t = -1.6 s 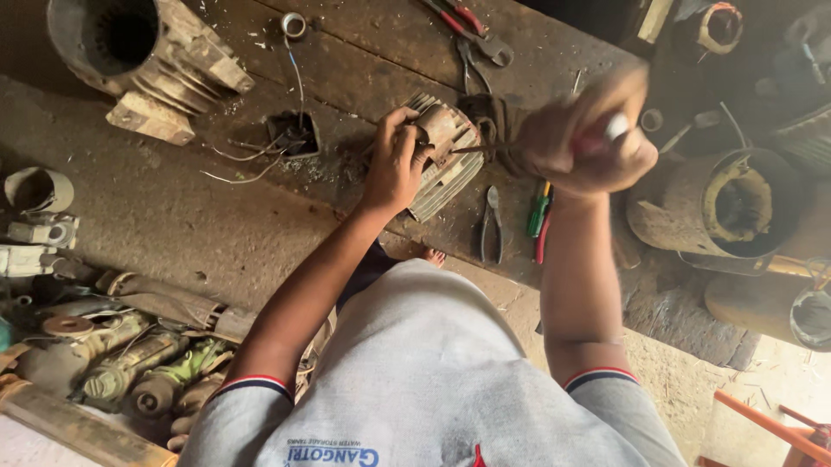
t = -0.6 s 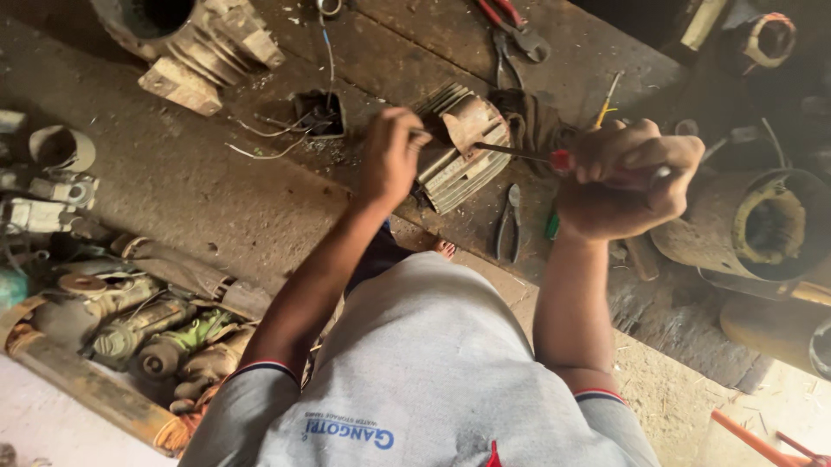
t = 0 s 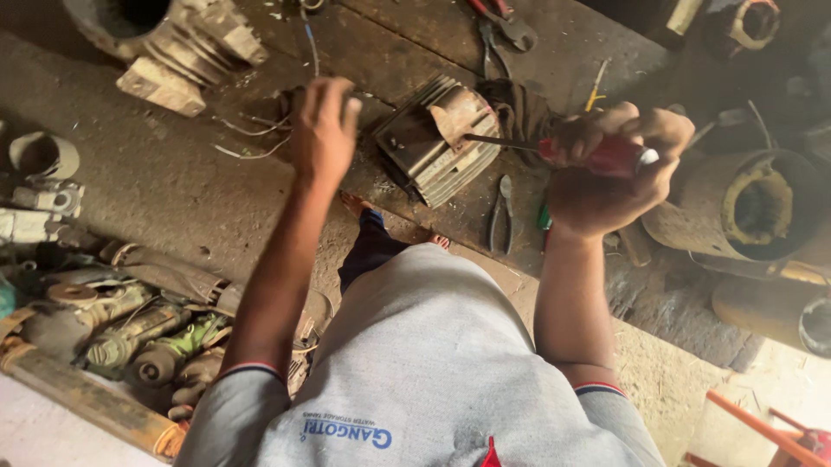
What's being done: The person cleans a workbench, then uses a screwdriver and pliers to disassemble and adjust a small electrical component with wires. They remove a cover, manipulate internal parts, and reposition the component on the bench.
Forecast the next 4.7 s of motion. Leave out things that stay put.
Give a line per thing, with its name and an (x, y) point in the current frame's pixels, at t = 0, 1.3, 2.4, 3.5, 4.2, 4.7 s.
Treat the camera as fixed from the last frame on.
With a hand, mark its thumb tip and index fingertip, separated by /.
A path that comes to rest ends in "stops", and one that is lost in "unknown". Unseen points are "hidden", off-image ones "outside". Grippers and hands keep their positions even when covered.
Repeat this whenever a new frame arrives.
red-handled screwdriver: (561, 149) (572, 124) (546, 119) (575, 119) (566, 121) (560, 113)
left hand: (353, 102)/(344, 85) (477, 142)/(471, 126) (474, 142)/(469, 123) (473, 140)/(468, 129) (472, 139)/(468, 123) (469, 135)/(466, 120)
right hand: (680, 157)/(632, 138) (693, 107)/(659, 102) (647, 74)/(606, 102) (705, 101)/(680, 75) (690, 87)/(637, 106) (655, 62)/(623, 91)

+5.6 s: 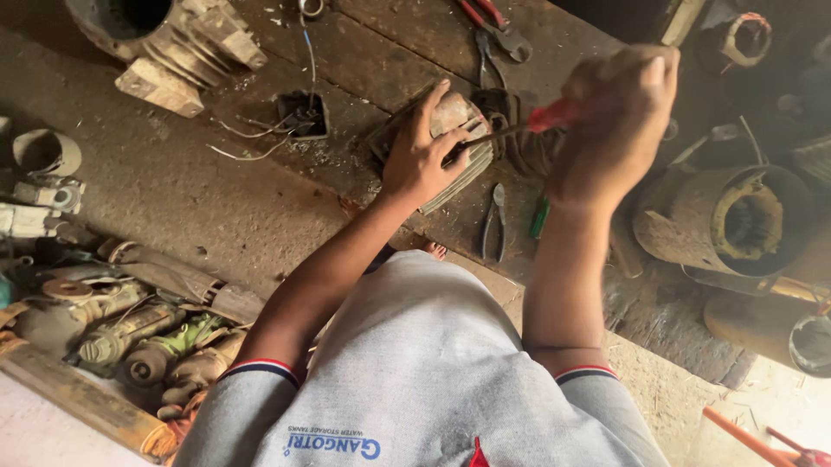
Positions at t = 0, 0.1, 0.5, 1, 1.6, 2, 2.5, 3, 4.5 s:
red-handled screwdriver: (548, 118) (538, 133) (544, 124) (543, 133) (545, 125) (544, 128) (554, 147) (589, 181) (507, 198)
right hand: (651, 77)/(600, 109) (646, 73)/(594, 115) (652, 101)/(610, 100) (665, 82)/(608, 77) (673, 96)/(610, 77) (672, 104)/(601, 85) (674, 89)/(577, 137) (667, 186)/(632, 179) (508, 221)/(514, 214)

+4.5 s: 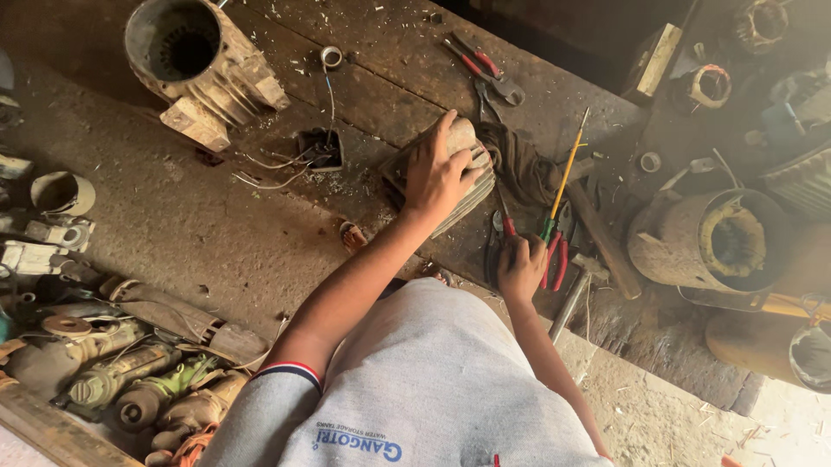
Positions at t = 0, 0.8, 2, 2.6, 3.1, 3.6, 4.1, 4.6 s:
curved metal capacitor cover: (461, 136) (459, 140) (463, 142) (462, 143) (462, 142) (463, 147) (372, 142) (287, 128)
left hand: (478, 176)/(466, 163) (470, 176)/(460, 168) (463, 183)/(469, 174) (468, 182)/(466, 174) (472, 182)/(465, 174) (475, 182)/(463, 171) (410, 172)/(395, 164) (321, 157)/(299, 150)

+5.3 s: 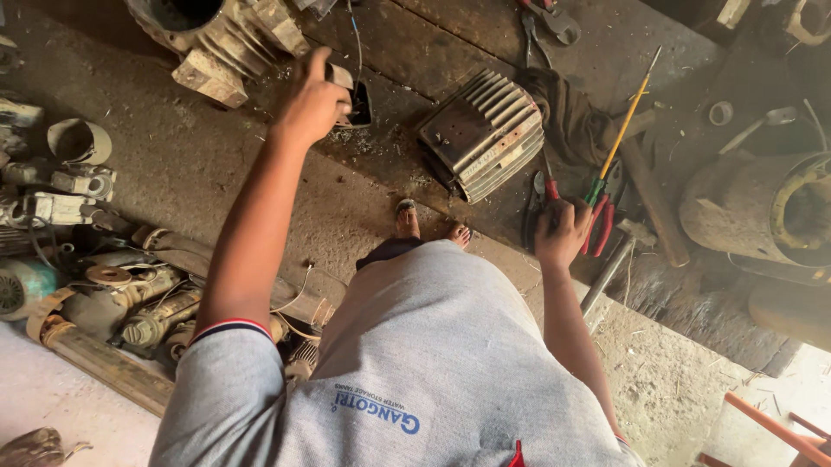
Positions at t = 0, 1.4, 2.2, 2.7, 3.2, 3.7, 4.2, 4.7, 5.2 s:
red-handled screwdriver: (552, 189) (555, 189) (534, 181) stops
small finned motor housing: (480, 135) (480, 135) (480, 135) (480, 135) (480, 135) (466, 128) (462, 122) (448, 102) (420, 142)
curved metal capacitor cover: (338, 78) hidden (320, 47) (312, 44) (307, 53) (307, 53) hidden hidden hidden
left hand: (340, 118)/(344, 109) (372, 98)/(355, 26) (430, 135)/(477, 116) (346, 109)/(331, 61) (378, 117)/(375, 53) (407, 124)/(431, 93) (430, 124)/(422, 82) (416, 138)/(444, 107) (410, 175)/(438, 118)
right hand: (547, 211)/(555, 205) (551, 211)/(559, 203) (542, 206)/(554, 193) (531, 207)/(543, 197) (524, 205)/(538, 189) (525, 207)/(536, 195) (449, 190)/(491, 142) (447, 164)/(486, 122) (435, 195)/(471, 135)

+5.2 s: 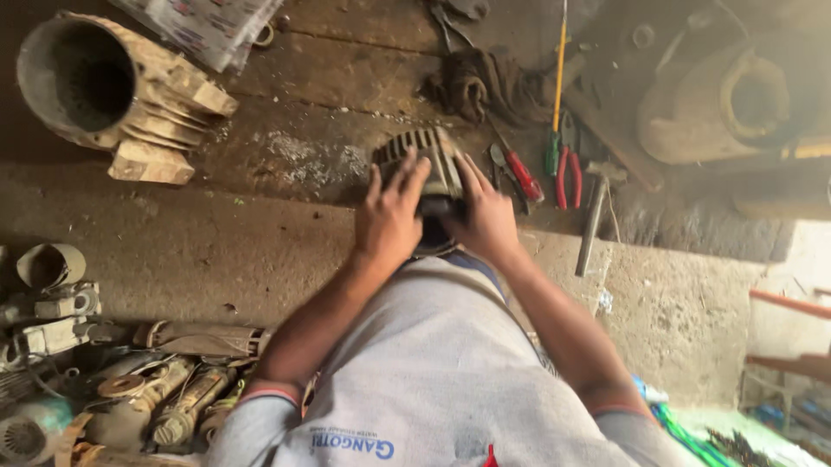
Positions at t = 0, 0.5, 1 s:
small finned motor housing: (419, 185) (419, 154) (419, 176)
left hand: (417, 216)/(427, 158) (375, 149)/(350, 113) (438, 216)/(433, 172)
right hand: (446, 225)/(460, 160) (540, 198)/(550, 181) (585, 238)/(599, 222)

